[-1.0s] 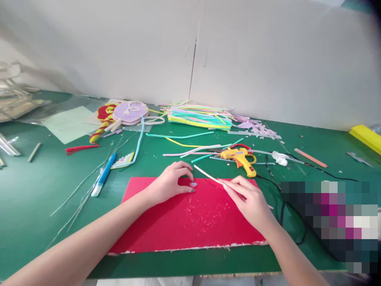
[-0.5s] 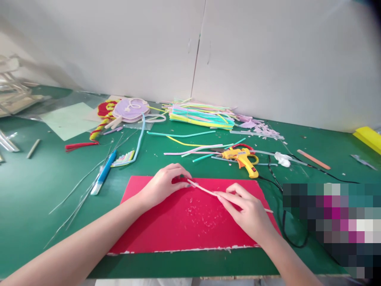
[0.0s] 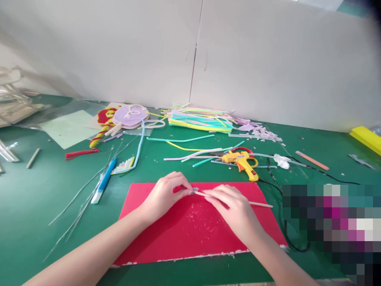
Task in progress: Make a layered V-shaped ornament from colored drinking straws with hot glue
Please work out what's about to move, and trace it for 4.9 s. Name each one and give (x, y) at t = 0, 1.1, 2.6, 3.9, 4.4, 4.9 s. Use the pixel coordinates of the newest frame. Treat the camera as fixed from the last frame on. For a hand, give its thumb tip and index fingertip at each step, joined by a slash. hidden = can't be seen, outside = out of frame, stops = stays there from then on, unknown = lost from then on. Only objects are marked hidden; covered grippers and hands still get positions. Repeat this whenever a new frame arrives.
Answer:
pale pink pipe-cleaner-like straw: (232, 199) (223, 191) (215, 190) (210, 181) stops
small lilac V-shaped piece: (195, 189) (195, 189) (189, 194) (185, 189) stops
left hand: (190, 189)/(190, 193) (197, 205)/(197, 211) (189, 191)/(190, 194) (182, 177)/(183, 182) (183, 183)/(184, 185) (183, 182)/(183, 188)
right hand: (210, 197)/(203, 194) (203, 205)/(200, 209) (203, 196)/(199, 201) (196, 189)/(195, 191) stops

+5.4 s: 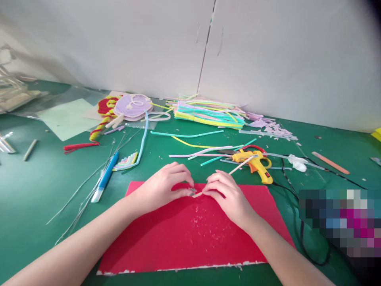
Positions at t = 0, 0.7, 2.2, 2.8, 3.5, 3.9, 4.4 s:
pale pink pipe-cleaner-like straw: (221, 181) (226, 188) (223, 179) (224, 180) (223, 187) stops
left hand: (193, 191)/(193, 189) (193, 192)/(195, 191) (197, 197)/(196, 203) (192, 185)/(194, 188) (189, 184)/(191, 187) (190, 186)/(190, 190) (200, 231)/(206, 205)

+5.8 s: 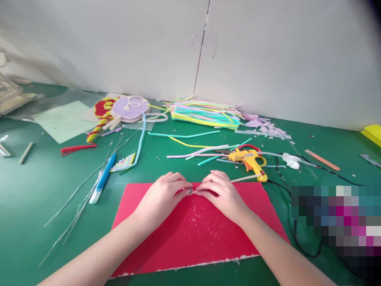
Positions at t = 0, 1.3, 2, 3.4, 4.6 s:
pale pink pipe-cleaner-like straw: (221, 184) (212, 202) stops
small lilac V-shaped piece: (190, 191) (189, 190) (190, 190) (186, 182) (184, 183)
yellow hot glue gun: (248, 160) (259, 151) (243, 176) (226, 182) (223, 183)
long translucent glue stick: (280, 156) (295, 157) (302, 184) (306, 186) (327, 200)
left hand: (189, 190)/(193, 190) (186, 183)/(189, 186) (187, 184)/(190, 186) (183, 180)/(177, 185) (181, 180)/(177, 186)
right hand: (198, 193)/(197, 191) (265, 162)/(266, 159) (234, 189)/(246, 180) (228, 197)/(234, 185) (229, 198)/(232, 187)

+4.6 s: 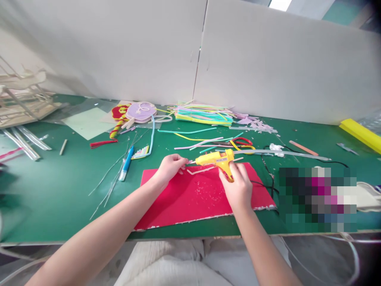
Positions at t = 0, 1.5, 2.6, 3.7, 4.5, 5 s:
yellow hot glue gun: (219, 160) (220, 159) (225, 158) (230, 156) (196, 153) (201, 153)
long translucent glue stick: (280, 153) (277, 153) (279, 154) (274, 158) (250, 155) (257, 169)
left hand: (188, 161)/(185, 165) (187, 161)/(185, 164) (193, 160)/(190, 164) (189, 161)/(191, 164) (201, 163)/(205, 164) (204, 163)/(205, 167)
right hand: (224, 171)/(226, 162) (225, 170)/(226, 161) (227, 169)/(230, 160) (228, 167)/(233, 160) (218, 171)/(215, 159) (236, 165)/(231, 159)

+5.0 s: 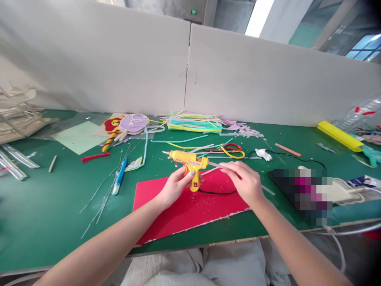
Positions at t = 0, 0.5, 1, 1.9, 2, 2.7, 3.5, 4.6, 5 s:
yellow hot glue gun: (192, 162) (195, 163) (196, 165) (216, 154) (216, 154) (227, 153) (237, 152) (226, 158) (226, 159)
long translucent glue stick: (243, 174) (247, 173) (248, 169) (269, 156) (261, 158) (262, 160) (278, 142) (256, 150) (256, 150)
left hand: (195, 171)/(198, 175) (198, 174)/(199, 178) (199, 176)/(199, 180) (224, 163)/(221, 169) (225, 168)/(222, 171) (227, 173)/(230, 162) (215, 195)/(220, 191) (191, 165)/(193, 170) (188, 182)/(196, 164)
right hand: (225, 171)/(220, 166) (225, 167)/(221, 168) (226, 168)/(222, 168) (221, 174)/(225, 163) (226, 172)/(227, 165) (226, 171)/(230, 160) (232, 165)/(243, 155) (222, 169)/(230, 162) (222, 168)/(230, 163)

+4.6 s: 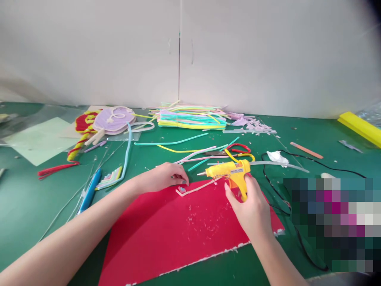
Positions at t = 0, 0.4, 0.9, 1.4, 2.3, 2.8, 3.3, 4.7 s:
small lilac V-shaped piece: (182, 189) (182, 189) (182, 189) (182, 189) (194, 172) stops
yellow hot glue gun: (233, 172) (233, 172) (239, 171) (245, 172) (236, 175) (234, 175) (234, 176) (238, 174)
long translucent glue stick: (280, 164) (278, 164) (282, 172) (288, 172) (290, 171) (290, 172) (290, 174) (292, 175)
red rectangular work mat: (188, 224) (189, 226) (193, 216) stops
left hand: (185, 180)/(188, 186) (179, 209)/(192, 178) (168, 207)/(191, 179) (184, 175)/(187, 178) (195, 171)/(187, 179) (197, 171)/(188, 180) (195, 171)/(187, 180) (194, 172)/(191, 177)
right hand: (228, 187)/(239, 177) (228, 186)/(238, 177) (233, 183)/(241, 184) (236, 183)/(245, 185) (230, 188)/(238, 185) (230, 189)/(236, 185) (232, 189)/(236, 184) (237, 188)/(238, 185)

